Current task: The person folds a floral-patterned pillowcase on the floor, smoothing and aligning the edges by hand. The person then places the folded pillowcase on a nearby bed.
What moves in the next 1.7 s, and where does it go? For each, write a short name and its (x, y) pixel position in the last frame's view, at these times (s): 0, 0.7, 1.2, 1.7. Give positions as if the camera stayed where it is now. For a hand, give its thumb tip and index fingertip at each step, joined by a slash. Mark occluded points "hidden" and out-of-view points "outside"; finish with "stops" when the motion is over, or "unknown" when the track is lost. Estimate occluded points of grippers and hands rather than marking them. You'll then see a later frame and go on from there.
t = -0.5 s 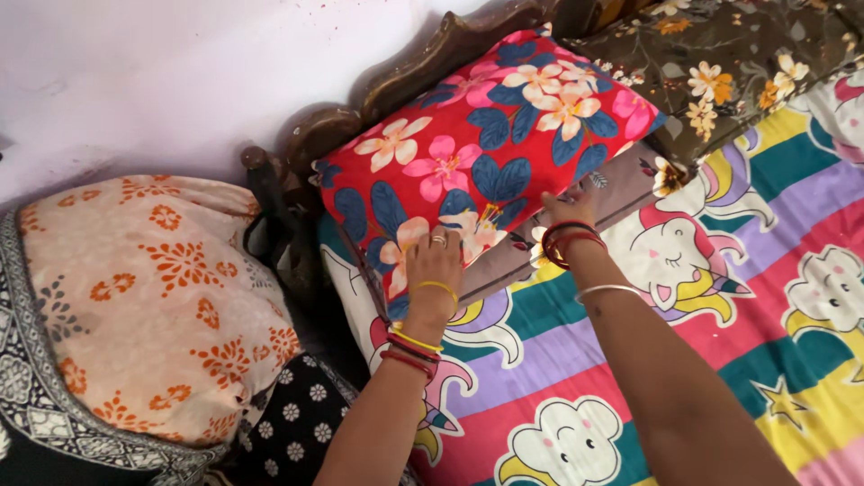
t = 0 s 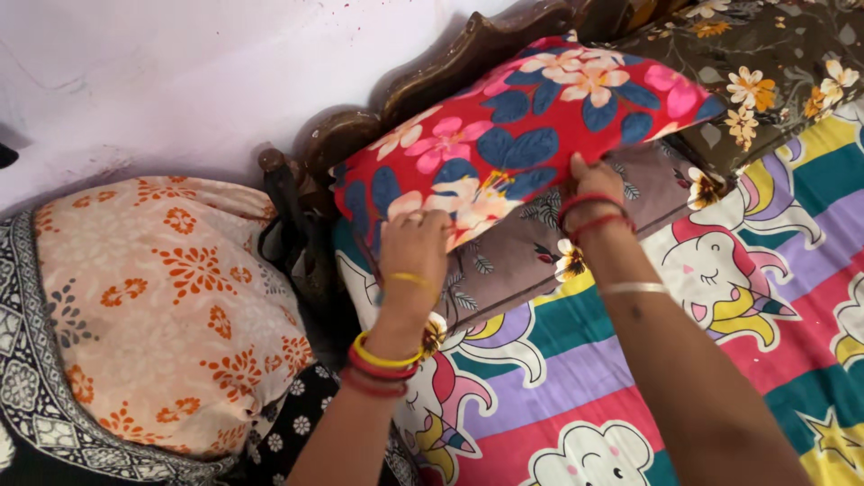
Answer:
red floral pillow: (510, 135) (500, 176) stops
left hand: (444, 231)/(444, 232) (495, 292)/(487, 257) (601, 357)/(601, 304) outside
right hand: (579, 154)/(576, 152) (574, 252)/(600, 230) (619, 322)/(655, 275) outside/(852, 458)

